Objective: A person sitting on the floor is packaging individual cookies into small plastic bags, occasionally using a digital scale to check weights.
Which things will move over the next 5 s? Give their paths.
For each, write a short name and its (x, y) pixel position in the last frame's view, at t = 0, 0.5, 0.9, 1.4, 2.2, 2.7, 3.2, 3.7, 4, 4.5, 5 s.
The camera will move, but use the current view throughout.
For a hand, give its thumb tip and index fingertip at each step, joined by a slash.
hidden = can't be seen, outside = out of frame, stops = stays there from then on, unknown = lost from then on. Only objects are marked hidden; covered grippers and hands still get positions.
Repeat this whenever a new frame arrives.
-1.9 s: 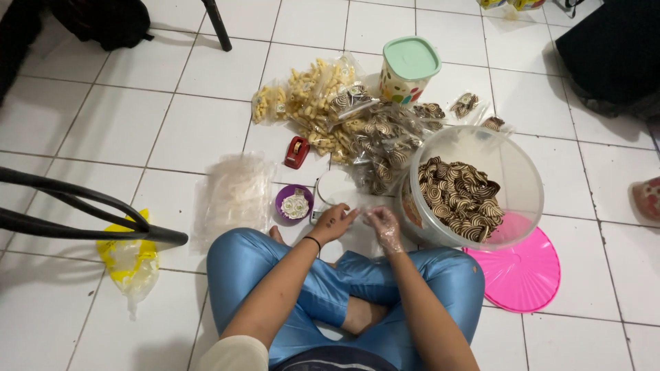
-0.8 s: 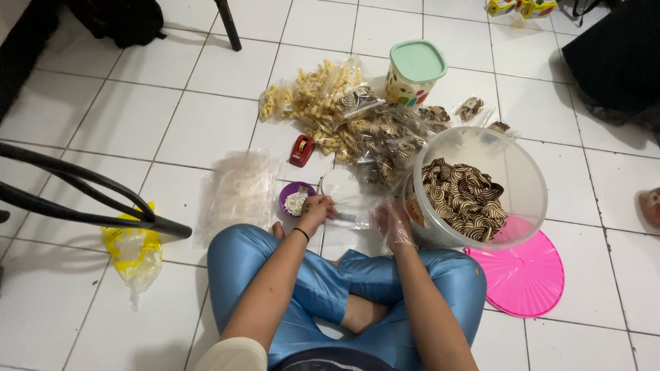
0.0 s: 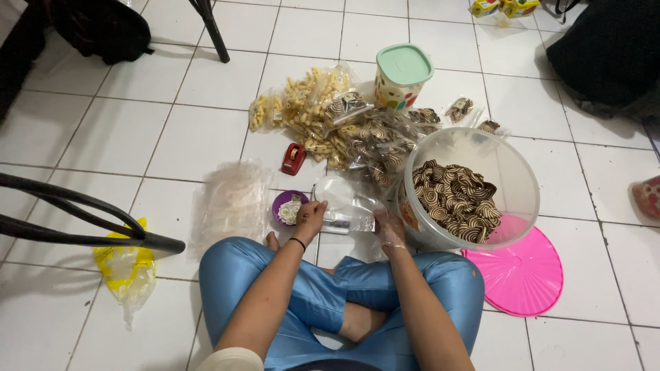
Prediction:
left hand: (325, 201)/(324, 216) (326, 197)/(326, 212) (321, 196)/(311, 195) (336, 211)/(340, 213) (347, 215)/(339, 229) (347, 219)/(340, 232) (342, 219)/(341, 229) (348, 217)/(338, 231) (345, 220)/(338, 230) (338, 222)/(334, 228) (345, 222)/(340, 230)
right hand: (375, 212)/(375, 212) (369, 207)/(369, 217) (382, 207)/(385, 210) (345, 228)/(346, 225) (339, 236)/(346, 229) (341, 235)/(345, 232) (343, 237)/(346, 234) (348, 229)/(343, 235) (358, 217)/(349, 218) (363, 220)/(372, 226) (358, 218)/(358, 212)

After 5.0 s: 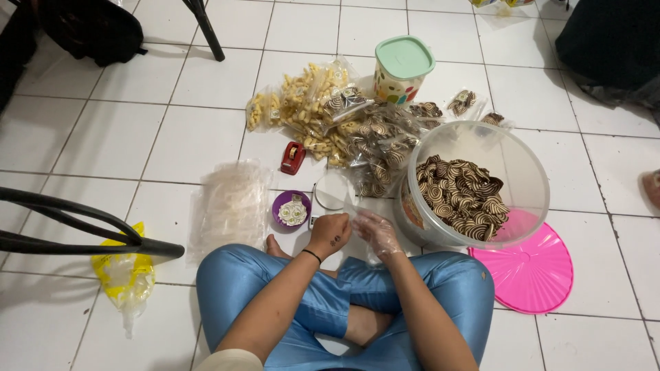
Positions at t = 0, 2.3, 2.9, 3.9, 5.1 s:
small clear plastic bag: (350, 209) (361, 244) (340, 219) (337, 216) (348, 219)
left hand: (346, 224)/(341, 231) (368, 251)/(359, 250) (333, 205)/(337, 206) (337, 210)/(343, 210) (329, 197)/(336, 203)
right hand: (359, 218)/(359, 212) (366, 208)/(351, 203) (351, 221)/(343, 209) (351, 219)/(345, 204) (366, 240)/(362, 207)

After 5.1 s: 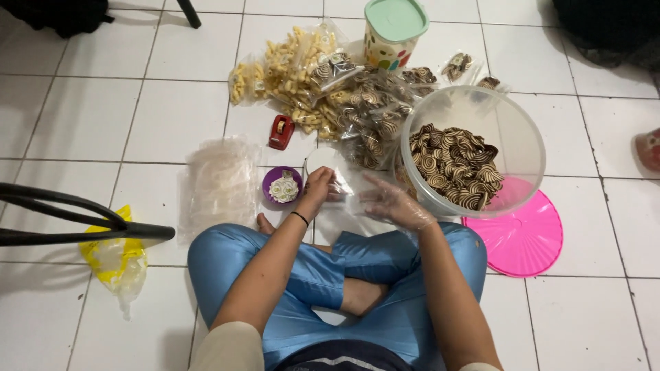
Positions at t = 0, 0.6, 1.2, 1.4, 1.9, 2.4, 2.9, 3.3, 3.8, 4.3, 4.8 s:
small clear plastic bag: (349, 192) (371, 185) (366, 182) (367, 181) (365, 180) stops
bunch of brown swirl cookies: hidden hidden hidden hidden hidden hidden hidden hidden (435, 149) (444, 136) (399, 153)
right hand: (367, 214)/(363, 179) (411, 173)/(399, 156) (423, 196)/(442, 151) (430, 190)/(442, 156) (439, 182)/(446, 171) (430, 190)/(436, 175) (437, 182)/(435, 177) (430, 176)/(428, 169) (433, 168)/(432, 163) (438, 147)/(438, 140) (399, 167)/(385, 154)

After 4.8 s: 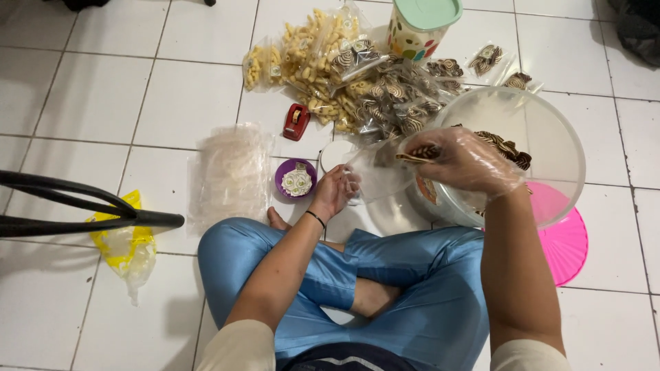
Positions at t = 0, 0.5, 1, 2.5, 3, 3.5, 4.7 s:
small clear plastic bag: (373, 172) (367, 173) (361, 179) (356, 175) (354, 177) (355, 175) (358, 183)
bunch of brown swirl cookies: (420, 155) (382, 165) (346, 189) (343, 195) (344, 195) (346, 195) (361, 195)
brown swirl cookie: hidden hidden hidden (470, 143) (377, 171) (355, 171) (362, 189)
left hand: (343, 167)/(348, 167) (343, 168)/(347, 166) (344, 163)/(352, 168) (340, 165)/(348, 170) (343, 163)/(349, 169) (344, 163)/(355, 164) (346, 180)/(329, 163)
right hand: (419, 171)/(403, 155) (388, 177)/(370, 160) (379, 168)/(366, 154) (457, 158)/(455, 151) (387, 179)/(379, 169) (370, 165)/(354, 147) (376, 169)/(376, 168)

